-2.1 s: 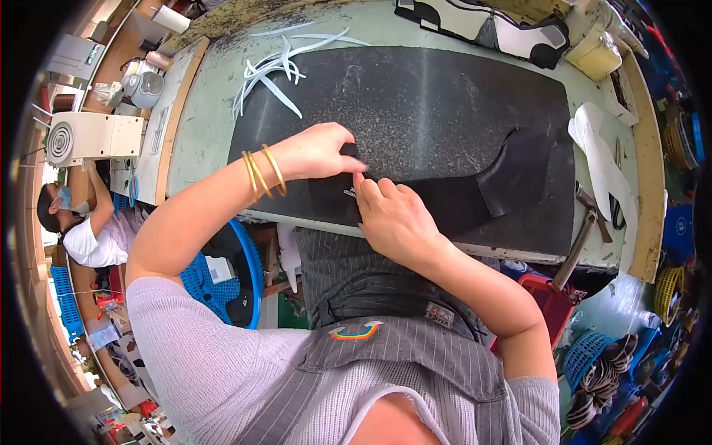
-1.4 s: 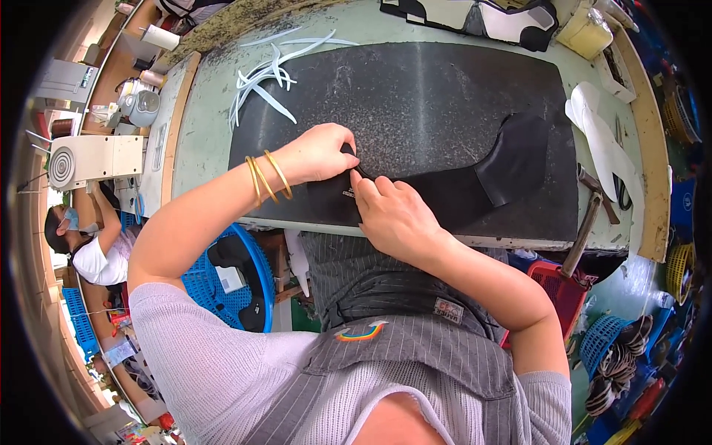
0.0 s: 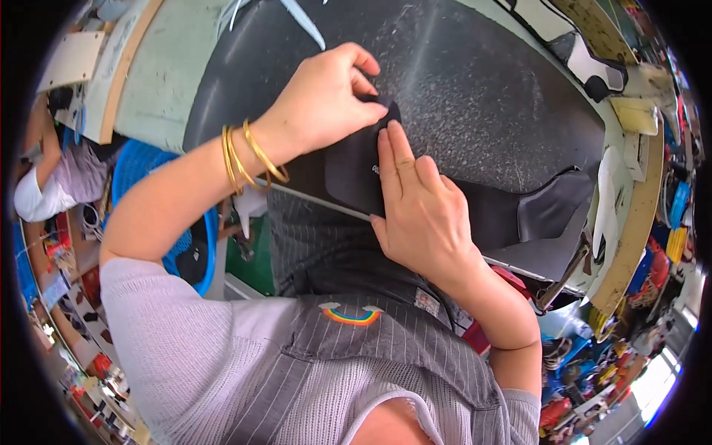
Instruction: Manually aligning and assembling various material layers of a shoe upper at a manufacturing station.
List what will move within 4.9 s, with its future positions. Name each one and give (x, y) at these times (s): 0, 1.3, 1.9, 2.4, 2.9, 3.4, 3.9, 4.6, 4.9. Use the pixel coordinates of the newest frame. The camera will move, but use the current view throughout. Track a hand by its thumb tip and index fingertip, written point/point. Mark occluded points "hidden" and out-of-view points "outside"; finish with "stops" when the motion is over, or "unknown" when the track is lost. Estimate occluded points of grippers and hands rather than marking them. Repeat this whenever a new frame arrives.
black shoe upper: (473, 211) (440, 200) (449, 216) (437, 224) (414, 222) (439, 227) (451, 240) (451, 229) (502, 242)
left hand: (380, 109)/(371, 73) (399, 242)/(421, 178) (423, 247)/(447, 227) (400, 255)/(423, 238) (351, 219)/(396, 222) (406, 262)/(424, 248) (434, 263)/(439, 260) (438, 252)/(444, 255) (479, 252)/(487, 234)
right hand: (381, 217)/(387, 135) (442, 245)/(447, 214) (452, 262)/(453, 231) (447, 280)/(445, 242) (435, 271)/(426, 228) (458, 276)/(456, 242) (475, 292)/(498, 246) (499, 243)/(550, 202) (623, 252)/(606, 220)

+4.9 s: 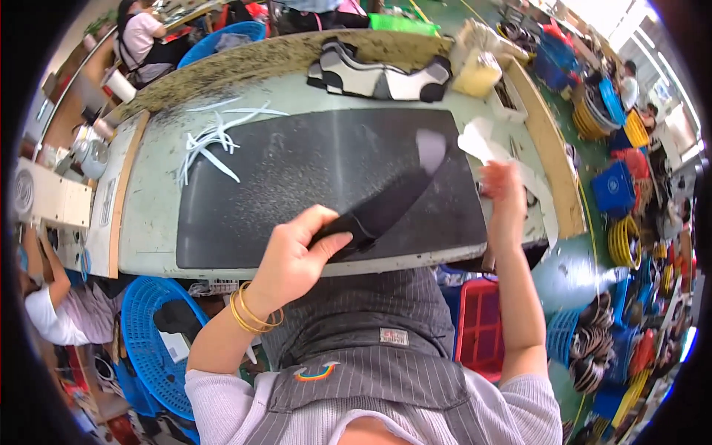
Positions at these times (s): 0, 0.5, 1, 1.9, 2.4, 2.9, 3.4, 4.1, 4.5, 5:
black shoe upper: (358, 226) (308, 185) (310, 197) (323, 211) (335, 230) (299, 224) (303, 233) (340, 233) (361, 244) (373, 248)
left hand: (346, 239)/(345, 227) (275, 189)/(286, 180) (287, 193)/(285, 203) (311, 238)/(289, 225) (323, 244)/(327, 220) (224, 169)/(251, 145) (223, 180)/(244, 157) (249, 190)/(254, 182) (343, 229)/(341, 193) (352, 224)/(357, 207)
right hand: (509, 166)/(480, 163) (303, 212)/(301, 194) (316, 199)/(332, 198) (382, 192)/(380, 190) (426, 109)/(403, 118) (380, 218)/(373, 199) (379, 235)/(372, 226) (370, 228)/(364, 197) (369, 234)/(379, 200) (385, 233)/(385, 216)

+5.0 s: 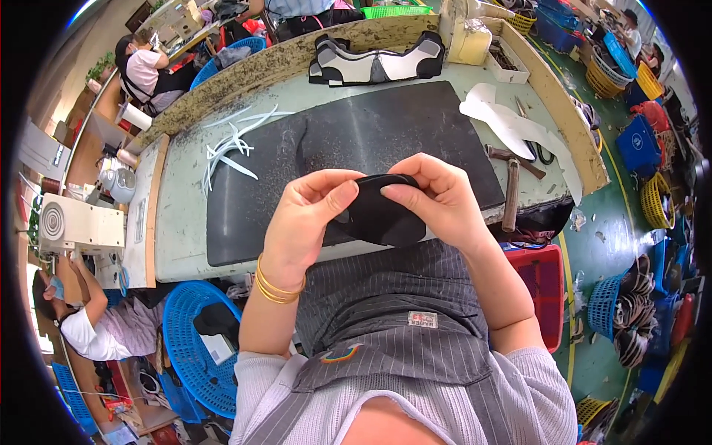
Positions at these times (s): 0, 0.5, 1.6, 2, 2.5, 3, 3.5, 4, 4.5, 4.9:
black shoe upper: (376, 211) (375, 208) (357, 172) (357, 172) (349, 212) (348, 214) (367, 200) (326, 156) (278, 203) (269, 195)
left hand: (353, 190)/(357, 175) (345, 188)/(338, 184) (367, 227)/(361, 199) (326, 215)/(330, 191) (313, 247)/(330, 233) (331, 278)/(334, 232) (352, 229)/(360, 214) (304, 169)/(309, 153) (251, 200)/(263, 194) (239, 182)/(253, 182)
right hand: (384, 194)/(385, 179) (392, 180)/(391, 174) (374, 165)/(361, 147) (424, 151)/(436, 123) (361, 248)/(344, 219) (378, 240)/(352, 231) (407, 222)/(388, 204) (407, 153)/(400, 139) (299, 198)/(291, 180) (290, 218)/(288, 202)

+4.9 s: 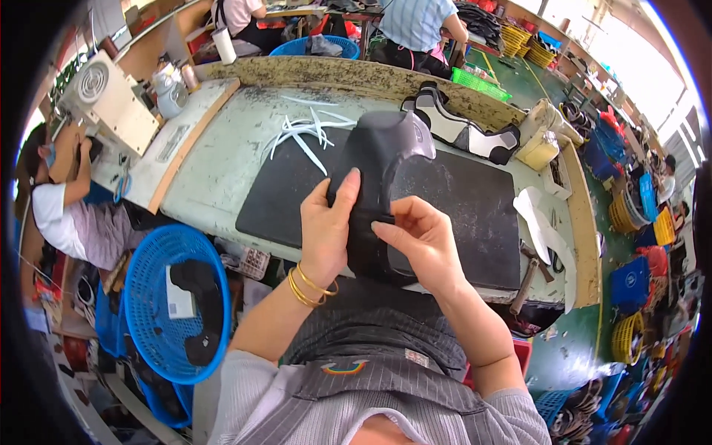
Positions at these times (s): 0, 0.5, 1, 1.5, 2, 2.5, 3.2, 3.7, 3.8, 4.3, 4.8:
black shoe upper: (373, 200) (380, 184) (402, 209) (415, 215) (409, 224) (177, 230) hidden hidden hidden hidden hidden
black shoe upper with white and grey lining: (464, 135) (464, 135) (464, 135) (464, 135) (464, 135) (464, 135) (466, 141) (462, 156) (446, 202) (405, 227) (398, 235)
left hand: (359, 174)/(363, 181) (383, 184)/(384, 181) (389, 182)/(395, 192) (411, 162)/(413, 179) (408, 176)/(413, 189) (194, 246)/(185, 254) (429, 148)/(433, 137) (437, 144)/(431, 132) (417, 174)/(411, 169) (402, 223)/(415, 202) (505, 217)/(513, 208)
right hand: (379, 228)/(384, 214) (386, 225)/(393, 224) (387, 249)/(409, 254) (408, 235)/(411, 242) (412, 249)/(418, 245) (405, 222)/(400, 222) (467, 156)/(473, 133) (468, 182)/(476, 146) (456, 218)/(459, 180) (491, 242)/(498, 232) (547, 238)/(546, 231)

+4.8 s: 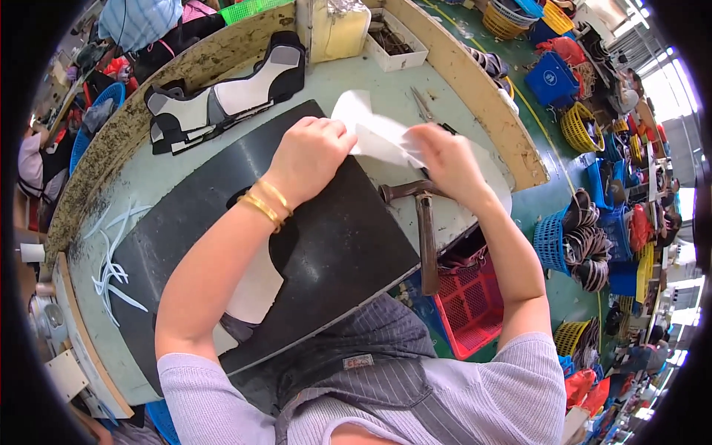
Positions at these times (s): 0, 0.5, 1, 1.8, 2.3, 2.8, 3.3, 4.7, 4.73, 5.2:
black shoe upper with white and grey lining: (234, 317) (228, 309) (233, 328) (233, 328) (227, 326) (217, 310) (225, 321) (207, 302) (207, 302) (219, 307)
white heel stiffener sheet: (380, 136) (402, 149) (217, 318) (230, 321) (218, 321) (209, 303) (214, 313) (193, 300) (193, 300) (201, 302)
left hand: (340, 160)/(341, 139) (262, 327)/(256, 301) (194, 337)/(186, 317) (225, 340)/(211, 324) (234, 344)/(202, 304) (215, 327)/(207, 300) (206, 329)/(194, 311) (182, 327)/(172, 322) (181, 328)/(170, 323) (196, 323)/(184, 331)
right hand: (421, 139)/(414, 129) (422, 171)/(413, 136) (233, 307)/(219, 284) (249, 312)/(232, 299) (249, 327)/(214, 303) (236, 309)/(215, 291) (247, 304)/(208, 299) (233, 301)/(216, 295) (233, 301)/(216, 295) (242, 305)/(220, 301)

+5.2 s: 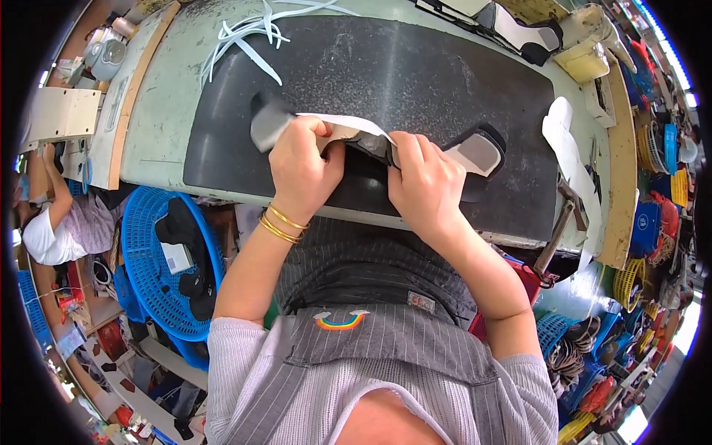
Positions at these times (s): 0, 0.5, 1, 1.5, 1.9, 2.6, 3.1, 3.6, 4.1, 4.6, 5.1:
black shoe upper with white and grey lining: (373, 145) (374, 181) (374, 189) (404, 177) (401, 175) (393, 187) (380, 188) (389, 194) (397, 195) (396, 190) (388, 190)
white heel stiffener sheet: (365, 125) (372, 165) (375, 189) (405, 179) (387, 191) stops
light blue foam strip: hidden hidden hidden hidden (322, 43) (436, 201) (371, 197) (389, 176) (389, 159) (391, 159) (379, 159)
bunch of light blue foam strips: (243, 33) (243, 33) (243, 33) (238, 35) (290, 49) (273, 51) stops
left hand: (331, 138)/(321, 132) (339, 177)/(350, 159) (340, 212)/(360, 194) (376, 218)/(381, 181) (257, 59)/(263, 41) (346, 219)/(345, 185) (331, 208)/(318, 172) (344, 229)/(330, 169) (385, 239)/(370, 182) (438, 235)/(407, 163) (434, 233)/(409, 170)
right hand: (403, 161)/(396, 139) (395, 180)/(390, 148) (412, 213)/(392, 180) (282, 34)/(296, 33) (344, 63)/(353, 57) (375, 170)/(375, 160) (333, 173)/(340, 165) (388, 182)/(388, 170) (406, 164)/(409, 153) (425, 155)/(429, 143) (440, 157)/(446, 138)

